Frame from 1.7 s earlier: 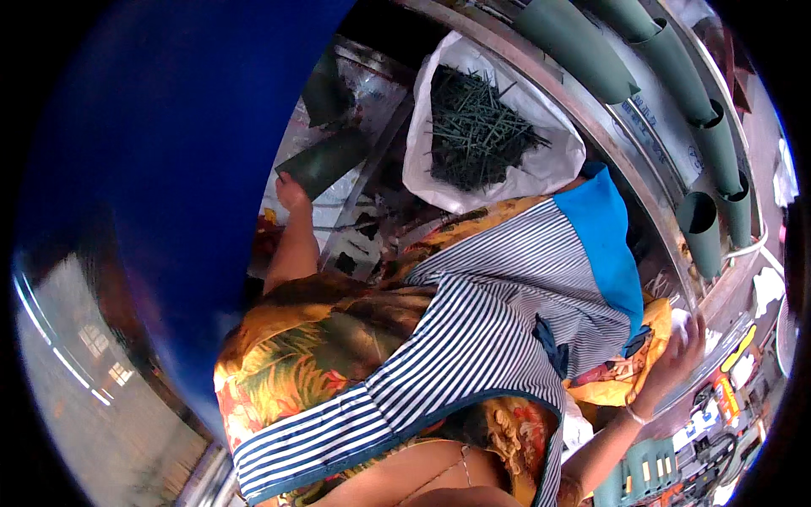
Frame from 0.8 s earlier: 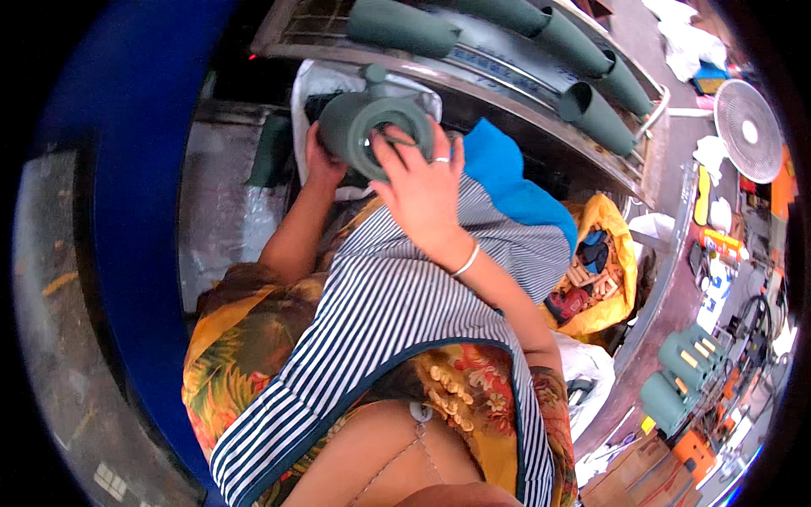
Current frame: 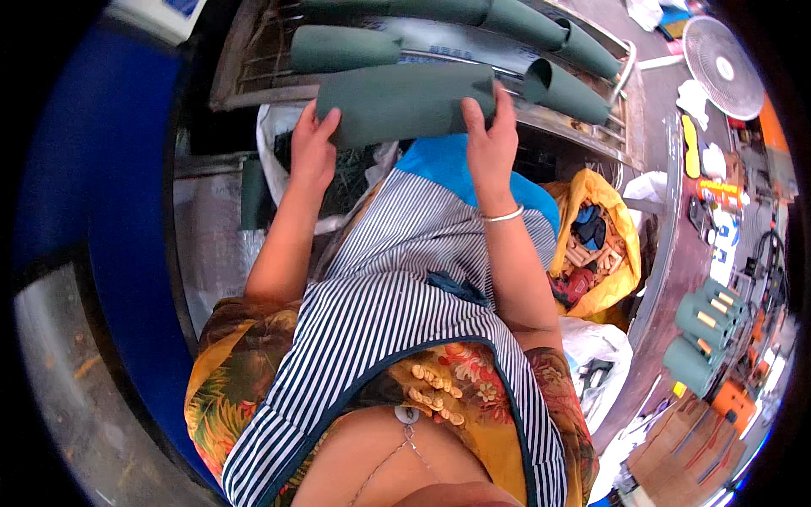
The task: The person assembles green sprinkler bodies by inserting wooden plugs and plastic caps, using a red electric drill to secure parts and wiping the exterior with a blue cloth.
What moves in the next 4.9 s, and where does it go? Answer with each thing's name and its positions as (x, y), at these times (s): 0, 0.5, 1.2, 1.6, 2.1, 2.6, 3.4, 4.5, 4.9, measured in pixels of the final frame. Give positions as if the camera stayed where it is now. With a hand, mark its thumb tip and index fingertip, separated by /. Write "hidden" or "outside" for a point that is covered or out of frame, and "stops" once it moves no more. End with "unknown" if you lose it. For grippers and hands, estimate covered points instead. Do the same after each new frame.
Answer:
green plastic sprinkler body: (405, 101) (478, 53) (504, 65) stops
green plastic sprinkler body: (346, 48) (346, 48) (291, 36) (322, 44) (341, 48) (341, 34) (723, 290) (599, 197) (575, 231)
blue cloth: (588, 227) (588, 227) (588, 227) (588, 227) (588, 227) (592, 226) (641, 248) (592, 223) (637, 227)
left hand: (335, 108)/(335, 95) (426, 39)/(403, 29) (328, 30)/(336, 24) (303, 4)/outside (302, 13)/outside outside (646, 265)/(680, 227) (491, 115)/(507, 132) (520, 145)/(517, 158)
right hand: (464, 103)/(493, 85) (512, 258)/(526, 245) (511, 254)/(523, 241) (508, 249)/(521, 237) (560, 241)/(567, 239) (595, 228)/(592, 226) (654, 274)/(682, 253) (683, 254)/(672, 197) (674, 263)/(669, 231)

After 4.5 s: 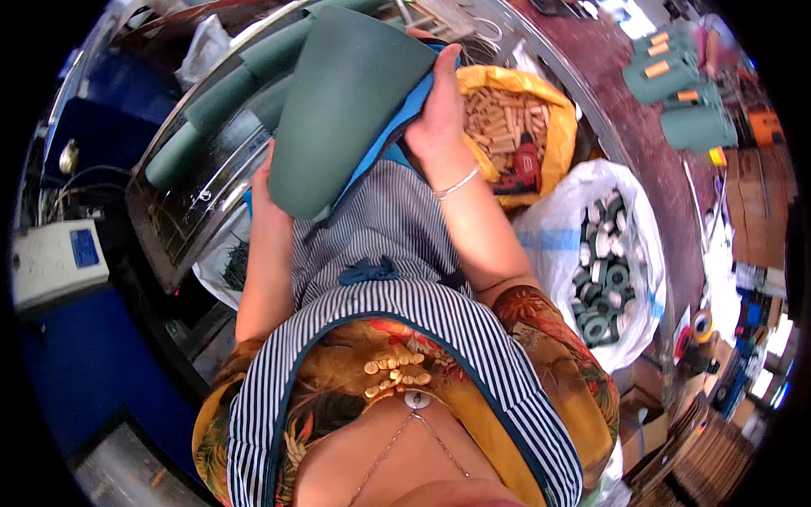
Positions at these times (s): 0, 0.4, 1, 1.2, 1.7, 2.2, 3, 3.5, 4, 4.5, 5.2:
green plastic sprinkler body: (345, 112) (391, 142) (370, 184) (379, 183) (380, 199) (376, 202) (374, 200) (374, 200) (375, 197) (377, 196) (421, 214)
blue cloth: (399, 120) (479, 73) (498, 95) stops
red electric drill: (523, 167) (523, 167) (519, 169) (525, 169) (573, 167) (469, 187) (460, 182) (454, 182) (446, 184) (432, 187) (511, 240)
left hand: (274, 144)/(299, 138) (300, 140)/(316, 144) (313, 213)/(304, 199) (318, 213)/(311, 199) (329, 212)/(324, 201) (337, 226)/(326, 215) (340, 228)/(329, 218) (343, 228)/(331, 221) (344, 225)/(331, 219) (346, 224)/(332, 215) (370, 226)/(364, 216)
right hand: (455, 49)/(404, 34) (526, 59)/(488, 45) (517, 177)/(513, 180) (531, 171)/(520, 168) (591, 206)/(568, 188) (505, 184)/(490, 197) (488, 174)/(480, 193) (473, 167)/(473, 192) (463, 173)/(462, 191) (445, 182)/(446, 196) (551, 258)/(531, 245)

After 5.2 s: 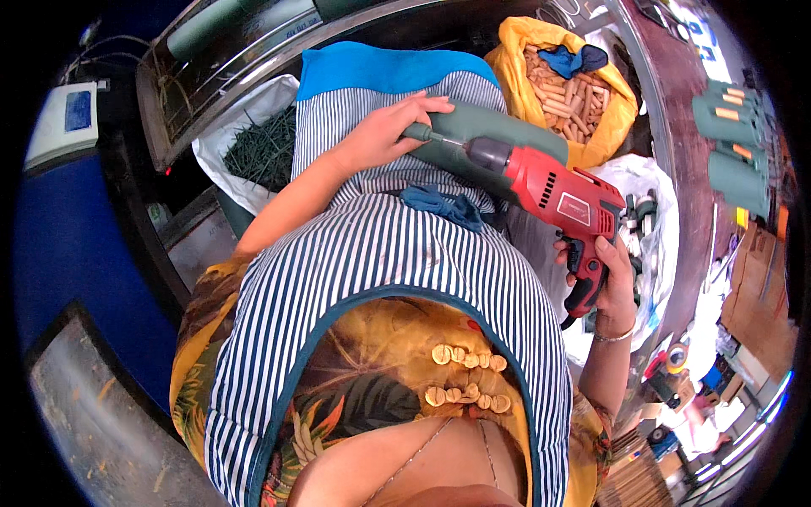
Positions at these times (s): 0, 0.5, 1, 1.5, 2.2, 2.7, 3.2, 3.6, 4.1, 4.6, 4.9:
green plastic sprinkler body: (484, 142) (469, 108) (464, 95) (441, 85) (453, 100) (453, 104) (466, 101) (463, 93) (440, 78) (470, 80) (490, 115)
red electric drill: (566, 203) (620, 185) (570, 141) (558, 147) (573, 132) stops
wooden plug: hidden hidden hidden hidden hidden hidden hidden hidden hidden (518, 74) (492, 103)
left hand: (421, 135)/(420, 122) (420, 96)/(419, 87) (409, 81)/(405, 82) (383, 70)/(379, 76) (411, 49)/(420, 31) (390, 112)/(394, 98) (383, 108)/(385, 100) (370, 82)/(365, 77) (358, 50)/(371, 37) (416, 59)/(420, 51) (446, 108)/(443, 74)
right hand: (607, 237)/(585, 216) (625, 219)/(610, 194) (573, 153)/(565, 140) (551, 152)/(549, 151) (512, 125)/(515, 117) (505, 137)/(510, 129) (490, 135)/(499, 131) (486, 129)/(493, 123) (535, 85)/(540, 89) (540, 91)/(536, 73) (505, 127)/(508, 92)

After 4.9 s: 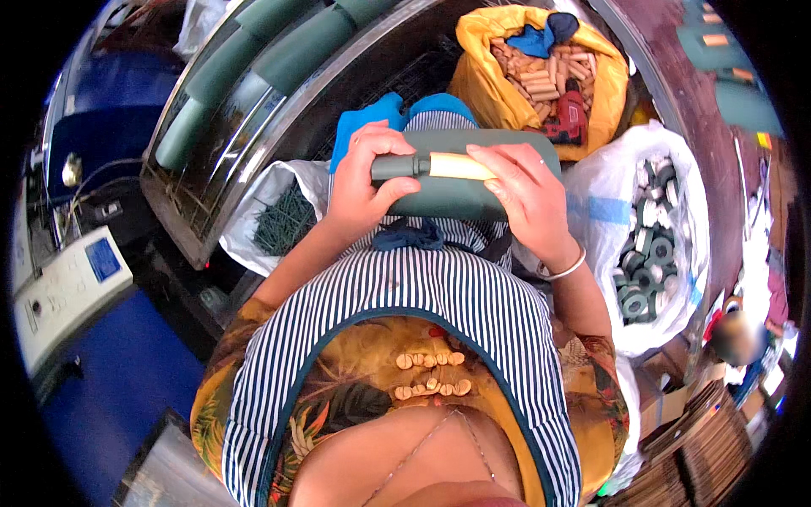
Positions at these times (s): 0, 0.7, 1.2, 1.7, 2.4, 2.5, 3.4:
green plastic sprinkler body: (466, 175) (456, 36) (554, 43) (745, 118) (741, 208) (747, 185) (675, 410)
wooden plug: (461, 166) outside (499, 20) (657, 52) (686, 190) (703, 183) (699, 382)
green and white plastic cap: hidden (656, 210) (667, 228) (783, 239) (764, 361) hidden hidden
left hand: (419, 186)/(401, 148) outside/(397, 2) (515, 37)/(515, 51) (698, 100)/(687, 136) (735, 265)/(729, 256) (754, 257)/(747, 243) (674, 396)/(679, 380)
right hand: (486, 184)/(473, 148) (641, 202)/(654, 210) (659, 236)/(675, 243) unknown

